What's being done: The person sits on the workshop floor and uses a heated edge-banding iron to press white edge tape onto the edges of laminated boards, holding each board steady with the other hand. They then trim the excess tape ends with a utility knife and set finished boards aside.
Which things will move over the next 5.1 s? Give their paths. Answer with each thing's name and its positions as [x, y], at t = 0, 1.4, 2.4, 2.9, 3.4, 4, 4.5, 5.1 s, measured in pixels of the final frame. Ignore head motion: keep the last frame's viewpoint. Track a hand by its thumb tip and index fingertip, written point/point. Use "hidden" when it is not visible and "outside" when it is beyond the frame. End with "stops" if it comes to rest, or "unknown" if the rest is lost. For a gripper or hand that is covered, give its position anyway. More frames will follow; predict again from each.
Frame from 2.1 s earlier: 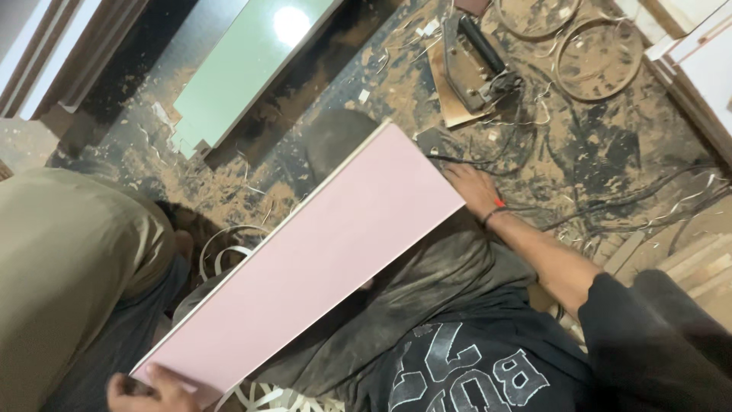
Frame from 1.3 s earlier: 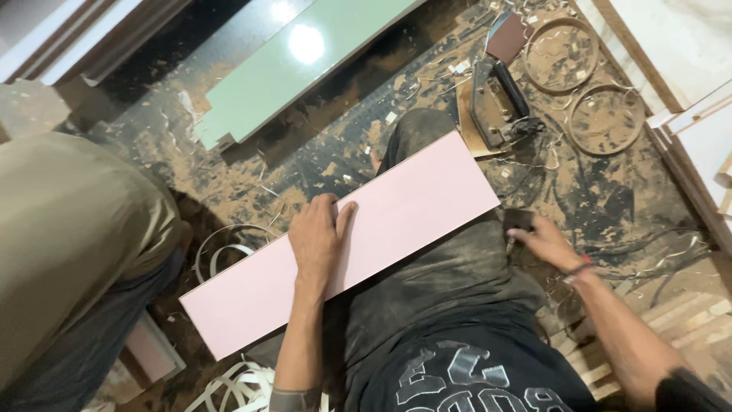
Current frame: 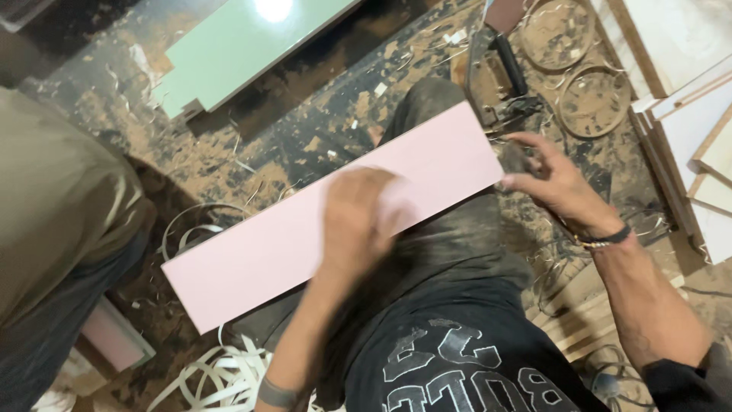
pink laminated board: [337, 217] [333, 220] [336, 220] [337, 219] [345, 225] [350, 221] [362, 212] [296, 104]
flat slotted metal blade: [538, 174] [542, 180] [524, 110] [527, 101] [540, 61] [386, 123] [286, 154] [498, 159]
left hand: [413, 217]/[398, 185] [380, 173]/[361, 153] [382, 171]/[363, 156] [382, 171]/[364, 157] [396, 179]/[376, 157] [435, 238]/[419, 191] [391, 187]/[381, 158] [255, 125]/[228, 102]
right hand: [512, 179]/[508, 141] [493, 149]/[489, 146] [472, 102]/[475, 96] [477, 92]/[475, 87] [483, 108]/[489, 108] [361, 167]/[349, 168] [251, 197]/[248, 196] [498, 142]/[488, 144]

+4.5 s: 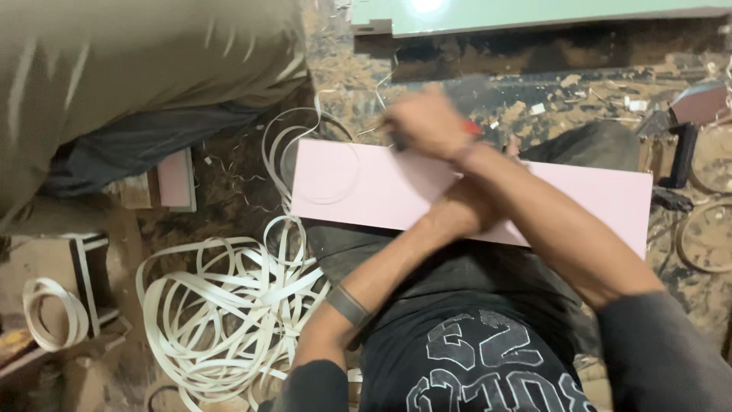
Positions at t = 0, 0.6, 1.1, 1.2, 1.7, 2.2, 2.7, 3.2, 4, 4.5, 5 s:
pink laminated board: [469, 200] [621, 48] [474, 199] [471, 205] [499, 206] [491, 203] stops
flat slotted metal blade: [444, 110] [680, 221] [681, 285] [655, 298] [567, 294] [586, 289] [609, 292] [609, 284] [636, 299] [708, 237] [696, 304]
left hand: [513, 194]/[521, 164] [572, 46]/[549, 14] [427, 222]/[428, 211] [425, 238]/[429, 238] [528, 180]/[535, 147] [534, 189]/[543, 155] stops
right hand: [392, 127]/[389, 124] [708, 202]/[687, 199] [731, 248]/[731, 241] [693, 263]/[694, 255] [604, 262]/[604, 262] [628, 252]/[627, 253] [652, 255]/[650, 256] [652, 250]/[651, 252] [659, 254]/[657, 251] [664, 197]/[659, 193] [684, 251]/[677, 246]

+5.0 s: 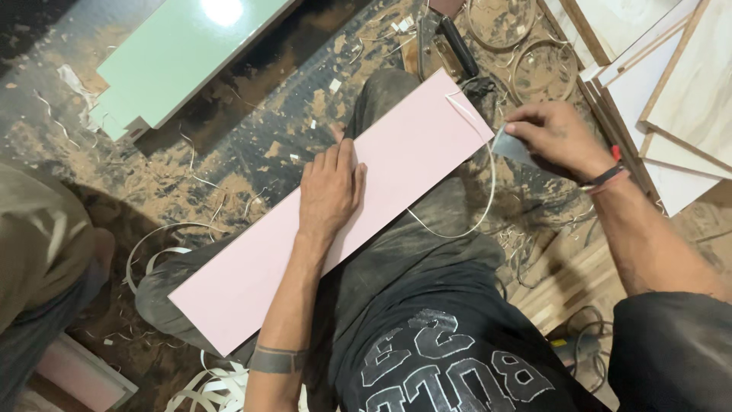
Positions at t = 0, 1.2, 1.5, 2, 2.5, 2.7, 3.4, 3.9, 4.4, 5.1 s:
flat slotted metal blade: [547, 160] [501, 21] [512, 44] [502, 37] [489, 15] [514, 13] [530, 60] [518, 55] [480, 20] [435, 52]
left hand: [363, 167]/[348, 140] [365, 166]/[349, 140] [368, 173]/[348, 141] [368, 177]/[347, 145] [369, 175]/[348, 144] [368, 176]/[348, 145] [371, 176]/[356, 148] [369, 175]/[354, 149] [371, 187]/[371, 165] [403, 229]/[382, 185]
right hand: [510, 127]/[506, 123] [453, 63]/[446, 59] [463, 53]/[456, 50] [456, 59]/[448, 56] [451, 70]/[445, 72] [459, 48]/[453, 43] [478, 85]/[463, 77] [467, 67]/[459, 64] [435, 86]/[438, 93] [407, 114]/[402, 113]

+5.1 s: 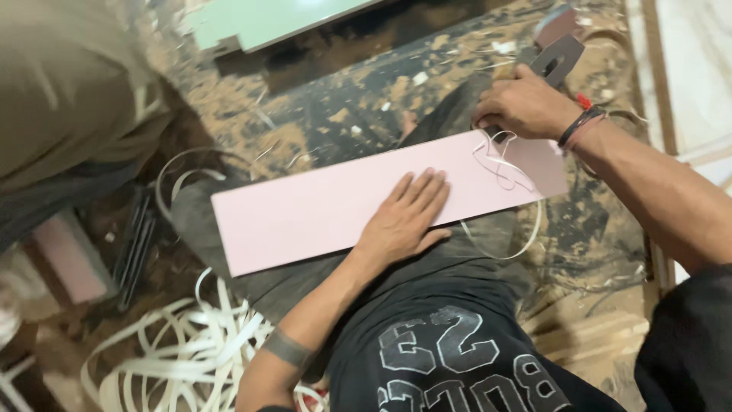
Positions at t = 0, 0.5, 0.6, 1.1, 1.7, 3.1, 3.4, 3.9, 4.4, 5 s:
pink laminated board: [391, 197] [392, 197] [391, 194] [379, 191] [366, 191] [354, 8] [471, 31] stops
flat slotted metal blade: [538, 80] [272, 129] [260, 132] [208, 143] [290, 99] [396, 131] [435, 212] [464, 213] [539, 207] [574, 217]
green rectangular laminated board: [315, 14] [315, 14] [315, 14] [315, 14] [315, 14] [315, 14] outside outside [376, 52] [393, 186]
left hand: [447, 231]/[444, 183] [460, 216]/[466, 192] [459, 216]/[462, 194] [456, 208]/[470, 179] [456, 215]/[462, 179] [290, 96]/[284, 88] [256, 27]/[248, 34] [286, 61]/[280, 64] [266, 195]/[247, 156] [226, 244]/[216, 245]
right hand: [485, 128]/[480, 126] [252, 177]/[252, 180] [241, 175]/[241, 179] [236, 189]/[236, 188] [259, 124]/[258, 124] [379, 67]/[363, 89] [414, 145]/[383, 156] [447, 154]/[424, 163] [569, 132]/[537, 141] [585, 177]/[582, 174]

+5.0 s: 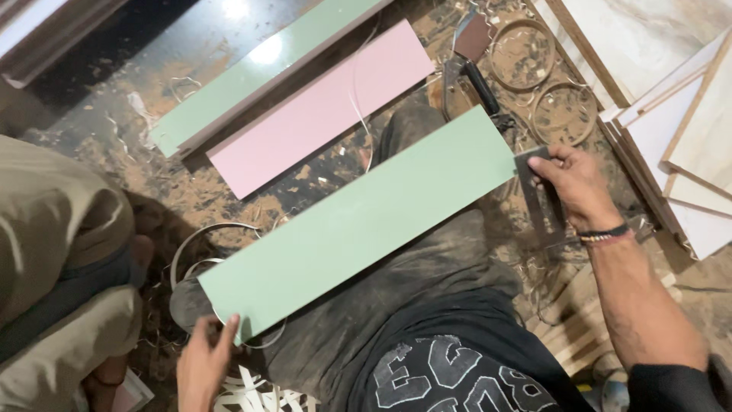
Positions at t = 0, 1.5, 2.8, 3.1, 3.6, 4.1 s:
flat slotted metal blade: [542, 199] [551, 178] [536, 163] [528, 132] [513, 96] [511, 98]
green rectangular laminated board: [364, 223] [348, 236] [345, 231] [349, 229] stops
left hand: [230, 322]/[223, 326] [381, 202]/[352, 173] [378, 197]/[351, 170] stops
right hand: [537, 159]/[534, 157] [496, 158]/[493, 156] [490, 144]/[487, 141] [472, 121]/[471, 117] [461, 97]/[456, 93] [462, 103]/[456, 99]

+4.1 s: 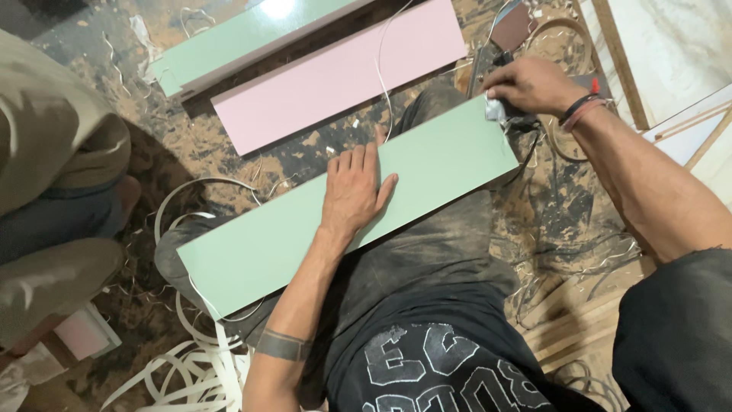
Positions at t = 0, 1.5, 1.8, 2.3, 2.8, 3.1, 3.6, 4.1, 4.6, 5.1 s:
flat slotted metal blade: [542, 98] [495, 46] [306, 124] [198, 168] [257, 140] [417, 191] [504, 185] [518, 220] [514, 218] [511, 203]
green rectangular laminated board: [352, 206] [354, 210] [371, 197] [387, 174] [375, 177] [369, 163] [328, 143] [362, 206] [360, 204] [357, 199]
left hand: [394, 178]/[373, 139] [421, 227]/[403, 181] [420, 225]/[415, 185] [438, 194]/[437, 169] [383, 161]/[365, 152] [370, 135]/[346, 121] [324, 206]/[316, 183] [375, 261]/[381, 262] [395, 172]/[372, 136] [392, 173]/[371, 138]
right hand: [491, 94]/[485, 89] [457, 112]/[451, 110] [296, 181]/[299, 178] [200, 228]/[205, 228] [227, 168]/[220, 175] [405, 173]/[398, 171] [513, 153]/[505, 147] [524, 179]/[519, 172] [529, 168]/[527, 167] [520, 153]/[519, 154]

